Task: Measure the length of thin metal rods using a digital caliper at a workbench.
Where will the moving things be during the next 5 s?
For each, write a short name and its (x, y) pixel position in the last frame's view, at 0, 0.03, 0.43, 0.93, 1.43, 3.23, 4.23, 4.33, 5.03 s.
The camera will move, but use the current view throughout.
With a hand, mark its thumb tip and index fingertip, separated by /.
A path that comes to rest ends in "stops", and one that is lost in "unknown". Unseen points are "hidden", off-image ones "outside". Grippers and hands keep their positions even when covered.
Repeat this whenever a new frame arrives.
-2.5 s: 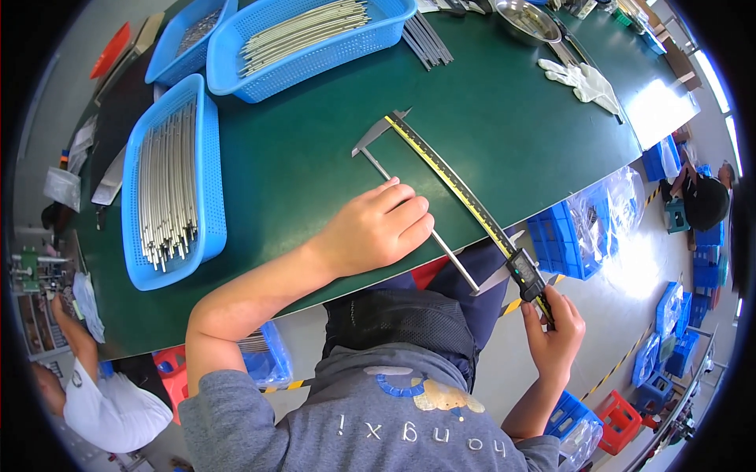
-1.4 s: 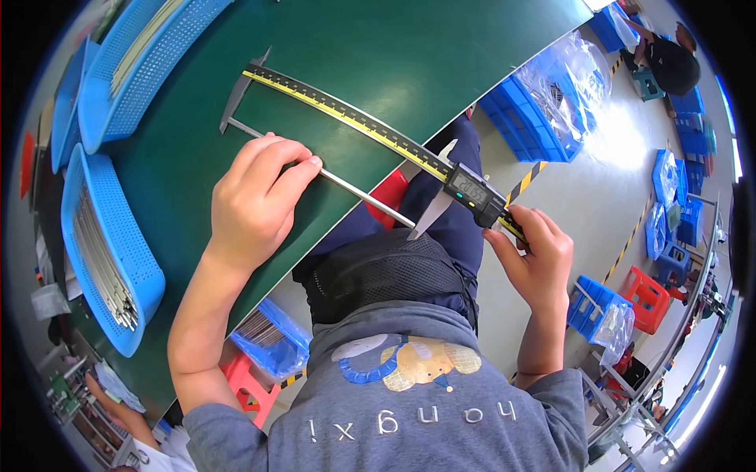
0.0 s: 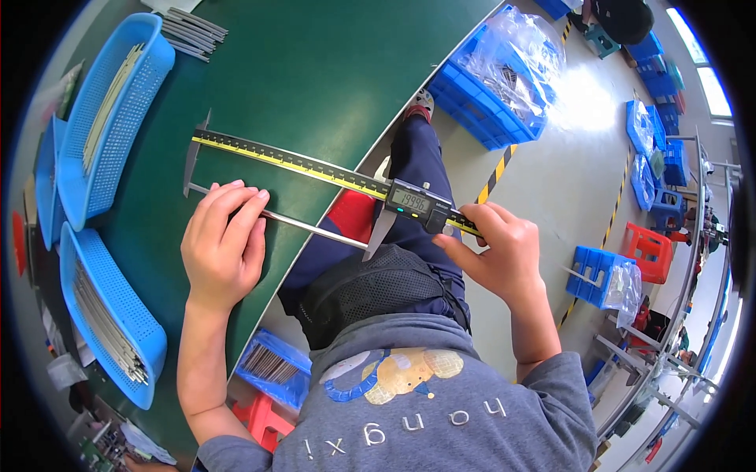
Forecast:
digital caliper: (333, 175) (334, 175) (323, 175) (333, 149) (358, 129) (336, 146) (317, 169) (318, 170) (324, 174)
thin metal rod: (275, 216) (276, 216) (270, 222) (86, 105) hidden hidden hidden hidden hidden
thin metal rod: hidden hidden hidden hidden hidden (279, 200) (260, 214) (261, 213) (267, 217)
left hand: (255, 218)/(264, 195) (254, 218)/(264, 196) (265, 225)/(267, 210) (82, 136)/(78, 132) (68, 183)/(69, 189) (318, 226)/(313, 214) (279, 228)/(288, 212) stops
right hand: (441, 240)/(465, 216) (442, 240)/(465, 217) (437, 234)/(461, 212) (449, 206)/(467, 185) (466, 192)/(480, 174) (458, 210)/(468, 178) (427, 225)/(454, 205) (426, 226)/(454, 206) (433, 238)/(454, 206)

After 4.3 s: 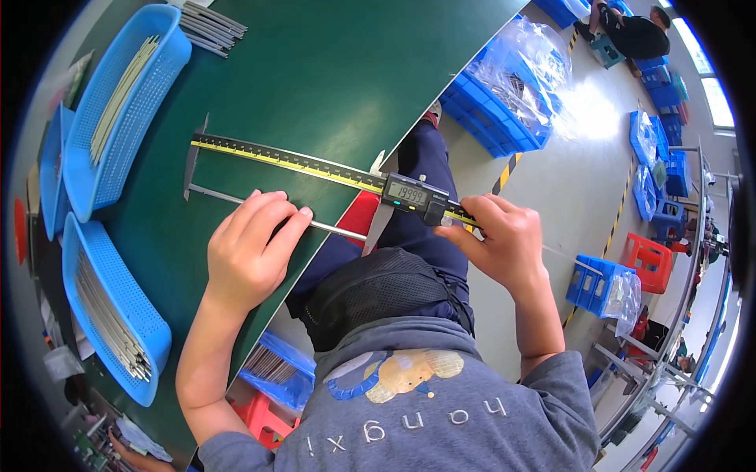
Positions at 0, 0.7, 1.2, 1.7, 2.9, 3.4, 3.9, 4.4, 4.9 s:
digital caliper: (332, 172) (338, 177) (351, 168) (367, 147) (366, 139) (360, 154) (357, 154) (357, 155) (349, 157)
thin metal rod: (275, 212) (281, 216) (207, 237) hidden hidden hidden hidden hidden hidden
left hand: (294, 227)/(302, 212) (294, 225)/(302, 209) (196, 224)/(190, 217) (148, 103)/(150, 98) (101, 270)/(99, 269) (73, 233)/(65, 218) (356, 244)/(352, 235) (354, 244)/(356, 230) (336, 238)/(343, 222)
right hand: (437, 231)/(465, 213) (443, 243)/(465, 213) (458, 228)/(474, 209) (469, 214)/(485, 200) (478, 205)/(489, 186) (470, 215)/(479, 191) (471, 220)/(479, 196) (470, 221)/(480, 196) (464, 228)/(475, 204)

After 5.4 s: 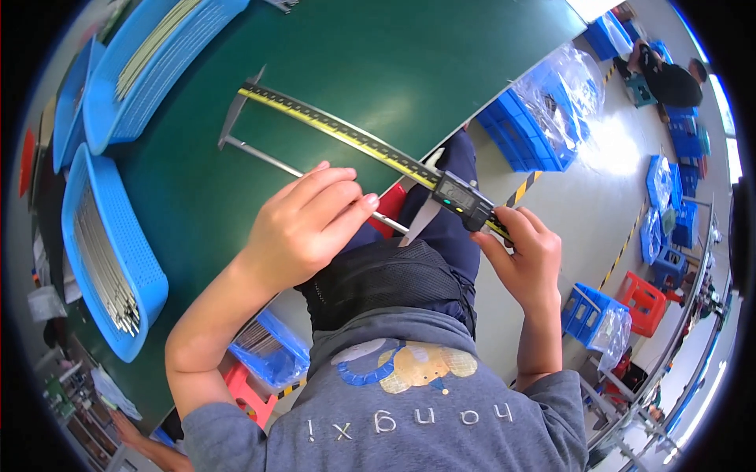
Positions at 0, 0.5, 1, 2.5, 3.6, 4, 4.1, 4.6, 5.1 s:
digital caliper: (376, 149) (372, 156) (386, 143) (396, 141) (394, 140) (398, 148) (387, 145) (379, 153) (377, 160)
thin metal rod: (314, 183) (311, 187) (130, 41) hidden hidden hidden hidden hidden hidden
thin metal rod: hidden hidden hidden (332, 186) (333, 181) (331, 179) (324, 180) (317, 187) (316, 192)
left hand: (353, 218)/(367, 201) (327, 211)/(348, 191) (140, 45)/(138, 29) (383, 242)/(396, 230) (385, 232)/(388, 220) (376, 225)/(385, 213) (368, 222)/(382, 210) (354, 224)/(367, 209) (347, 221)/(366, 206)
right hand: (472, 236)/(494, 216) (459, 241)/(485, 214) (481, 227)/(496, 207) (492, 226)/(508, 204) (493, 230)/(509, 205) (493, 241)/(508, 217) (490, 242)/(505, 218) (477, 245)/(496, 225) (466, 247)/(491, 228)

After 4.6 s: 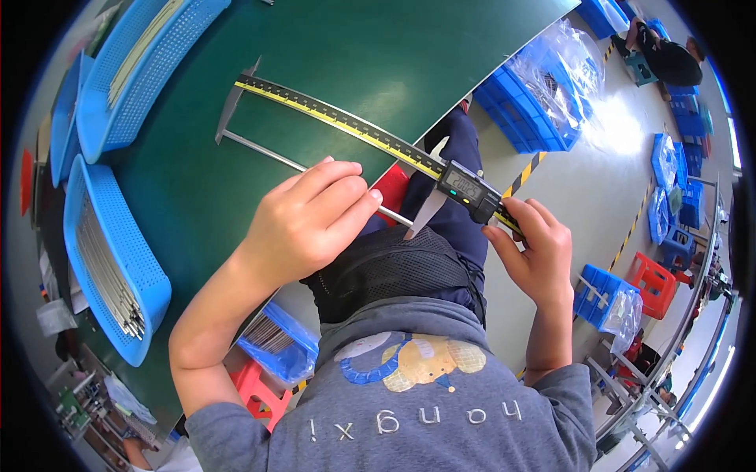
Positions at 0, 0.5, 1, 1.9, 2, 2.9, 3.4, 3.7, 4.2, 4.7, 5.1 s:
digital caliper: (378, 138) (376, 146) (378, 143) (413, 112) (411, 112) (400, 128) (397, 127) (398, 128) (392, 131) (398, 127) (403, 130)
thin metal rod: hidden hidden hidden hidden hidden (345, 184) (335, 172) (333, 169) (339, 191) (332, 171) (334, 171)
left hand: (356, 212)/(368, 196) (348, 209)/(367, 193) (344, 219)/(356, 200) (85, 199)/(83, 196) (95, 237)/(90, 234) (380, 227)/(404, 204) (375, 210)/(387, 184) (375, 204)/(383, 185) (370, 228)/(379, 218) (369, 212)/(379, 200) (364, 211)/(377, 198)
right hand: (484, 228)/(503, 208) (473, 231)/(497, 210) (484, 228)/(502, 207) (509, 197)/(519, 178) (509, 196)/(519, 177) (502, 212)/(516, 187) (504, 216)/(518, 190) (505, 219)/(520, 193) (504, 226)/(515, 197) (505, 223)/(518, 198) (506, 226)/(520, 203)

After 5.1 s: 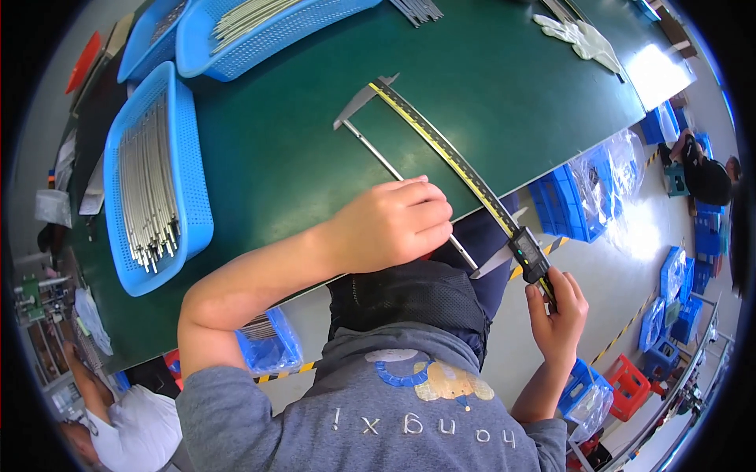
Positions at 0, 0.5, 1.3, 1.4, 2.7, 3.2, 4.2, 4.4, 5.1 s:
digital caliper: (470, 178) (456, 181) (451, 190) (454, 190) (453, 168) (451, 166) (446, 169) (458, 163) (471, 166)
thin metal rod: (413, 191) (402, 193) (399, 199) (402, 199) hidden hidden hidden hidden hidden
thin metal rod: hidden hidden hidden hidden hidden hidden (99, 154) (372, 209) (418, 181)
left hand: (427, 235)/(442, 227) (413, 228)/(427, 217) (403, 216)/(427, 210) (404, 217)/(428, 210) (150, 136)/(142, 144) (147, 163)/(141, 159) (116, 148)/(112, 135) (361, 209)/(381, 204) (423, 203)/(430, 190)
right hand: (529, 286)/(547, 270) (513, 285)/(535, 273) (500, 288)/(529, 276) (501, 288)/(529, 275) (511, 264)/(528, 250) (509, 253)/(524, 238) (508, 256)/(524, 240) (517, 260)/(532, 243) (534, 267)/(550, 250)

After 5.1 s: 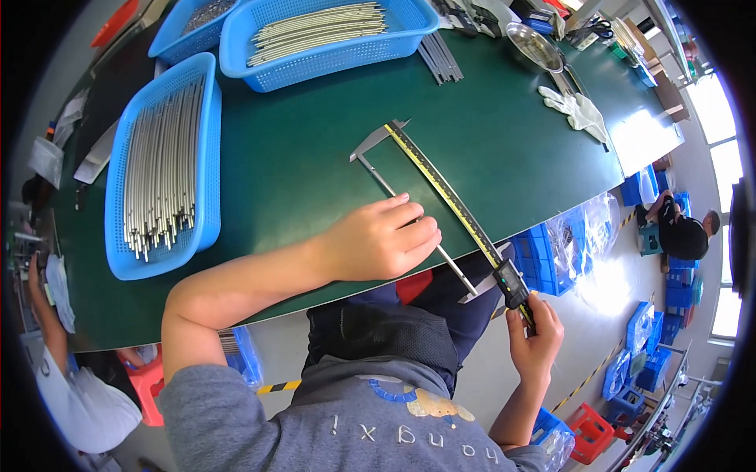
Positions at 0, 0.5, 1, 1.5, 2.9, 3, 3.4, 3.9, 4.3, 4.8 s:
digital caliper: (463, 217) (460, 220) (452, 217) (445, 224) (448, 222) (448, 224) (446, 219) (444, 230) stops
thin metal rod: (419, 224) (416, 225) (405, 224) (401, 228) (406, 229) (407, 230) (405, 224) (400, 229) stops
left hand: (421, 244)/(429, 234) (420, 248)/(425, 237) (401, 236)/(417, 228) (394, 235)/(414, 228) (400, 244)/(414, 234) (401, 244)/(413, 235) (393, 231)/(412, 225) (383, 222)/(412, 216) (383, 223)/(411, 215) (396, 238)/(407, 232)
right hand: (509, 312)/(526, 298) (508, 315)/(525, 301) (499, 314)/(517, 299) (487, 313)/(509, 308) (496, 323)/(512, 309) (496, 324)/(512, 309) (492, 319)/(511, 309) (481, 320)/(504, 310) (478, 321)/(503, 308) (485, 322)/(502, 310)

